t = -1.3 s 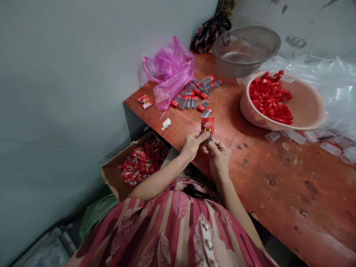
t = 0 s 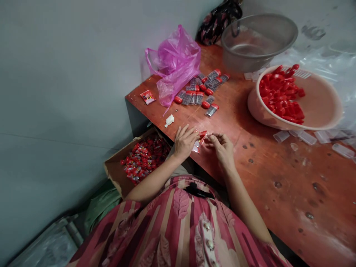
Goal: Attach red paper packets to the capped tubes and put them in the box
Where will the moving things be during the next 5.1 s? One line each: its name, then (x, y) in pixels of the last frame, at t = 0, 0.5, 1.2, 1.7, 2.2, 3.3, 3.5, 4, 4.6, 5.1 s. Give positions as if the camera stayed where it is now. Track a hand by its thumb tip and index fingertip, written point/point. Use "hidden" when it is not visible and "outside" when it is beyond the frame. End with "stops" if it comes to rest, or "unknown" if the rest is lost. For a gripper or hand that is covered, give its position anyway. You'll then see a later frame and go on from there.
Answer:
red-capped tube: (212, 111) (212, 111) (212, 122) (204, 140) (205, 140) (204, 136) (204, 134) (152, 132) hidden hidden
red paper packet: (201, 139) (199, 136) (184, 126) (197, 129) (200, 128) (200, 127) (201, 128) (150, 131) hidden hidden
red paper packet: hidden (194, 145) (194, 145) (194, 145) (194, 145) (194, 145) (194, 145) (194, 145) (199, 140) (198, 130)
left hand: (199, 138)/(201, 134) (202, 134)/(200, 141) (186, 122)/(186, 126) (198, 123)/(197, 128) (206, 131)/(206, 133) (208, 134)/(208, 137) (209, 138)/(209, 140) (163, 136)/(175, 130) (200, 138)/(202, 135) (199, 133)/(200, 138)
right hand: (211, 136)/(212, 136) (208, 124)/(209, 127) (211, 124)/(214, 122) (205, 143)/(207, 140) (205, 144)/(212, 139) (208, 144)/(213, 140) (207, 143)/(213, 139) (206, 140)/(209, 139) (212, 138)/(213, 139) (203, 130)/(206, 126)

